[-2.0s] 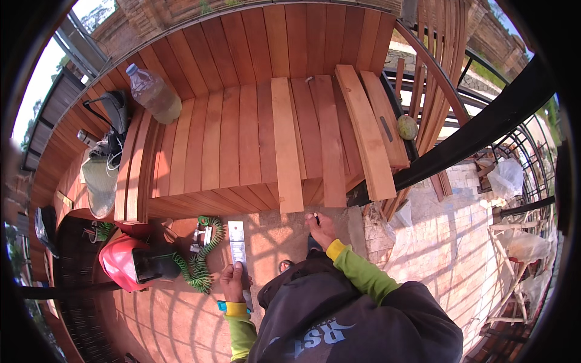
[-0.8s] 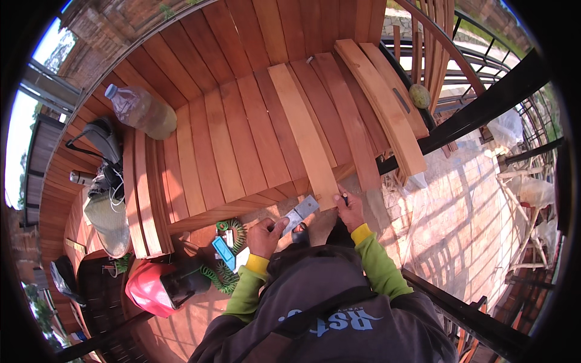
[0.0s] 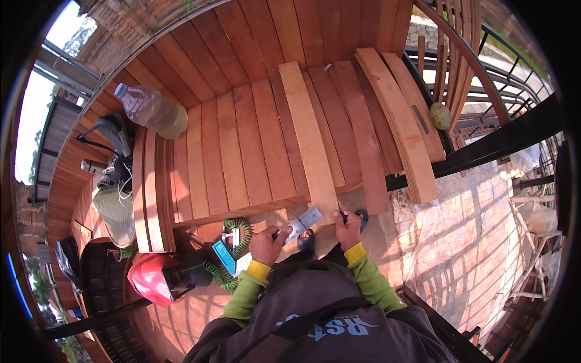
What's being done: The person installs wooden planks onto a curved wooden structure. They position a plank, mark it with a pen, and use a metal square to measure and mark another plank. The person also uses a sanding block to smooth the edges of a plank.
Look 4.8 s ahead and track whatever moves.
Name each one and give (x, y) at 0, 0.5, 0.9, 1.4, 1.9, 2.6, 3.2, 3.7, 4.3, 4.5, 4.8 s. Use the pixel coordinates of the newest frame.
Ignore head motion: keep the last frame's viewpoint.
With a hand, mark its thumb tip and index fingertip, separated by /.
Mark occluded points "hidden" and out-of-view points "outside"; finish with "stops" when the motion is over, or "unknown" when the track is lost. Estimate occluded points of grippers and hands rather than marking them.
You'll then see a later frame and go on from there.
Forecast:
metal try square with blue handle: (271, 240) (274, 236) (275, 227) (277, 226) (279, 225) (282, 237) stops
blue carpenter pencil: (344, 218) (341, 221) (343, 220) (354, 225) (344, 228) (344, 237) stops
light tan wooden plank: (309, 139) (302, 141) (314, 156) stops
left hand: (291, 230)/(278, 238) (294, 225)/(283, 231) (298, 220)/(283, 224) (302, 220)/(286, 223) (303, 222)/(296, 218) (315, 231)/(306, 228) (315, 231)/(305, 231) unknown
right hand: (336, 213)/(335, 202) (330, 214)/(332, 205) (332, 213)/(333, 204) (346, 215)/(343, 217) (335, 221)/(333, 227) (338, 230)/(336, 231) (337, 230)/(337, 229) (338, 229)/(339, 222) stops

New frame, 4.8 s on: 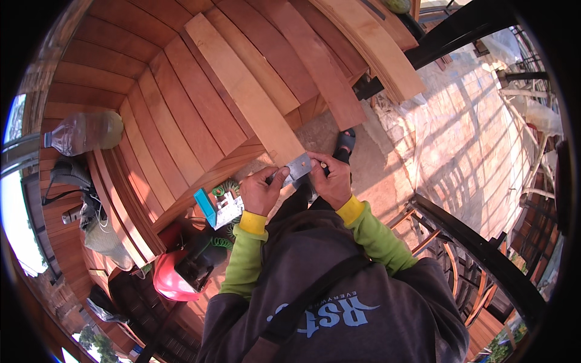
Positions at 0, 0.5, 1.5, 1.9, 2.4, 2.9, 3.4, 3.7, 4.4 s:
blue carpenter pencil: (325, 170) (326, 171) (328, 173) (350, 140) (333, 130) (328, 158) (336, 138) (318, 134) (338, 130)
right hand: (314, 162)/(310, 155) (314, 163)/(310, 155) (316, 164)/(310, 155) (338, 137)/(330, 132) (329, 116)/(320, 121) (320, 157)/(315, 151) (331, 129)/(328, 133) (322, 136)/(323, 133) (324, 136)/(318, 127)

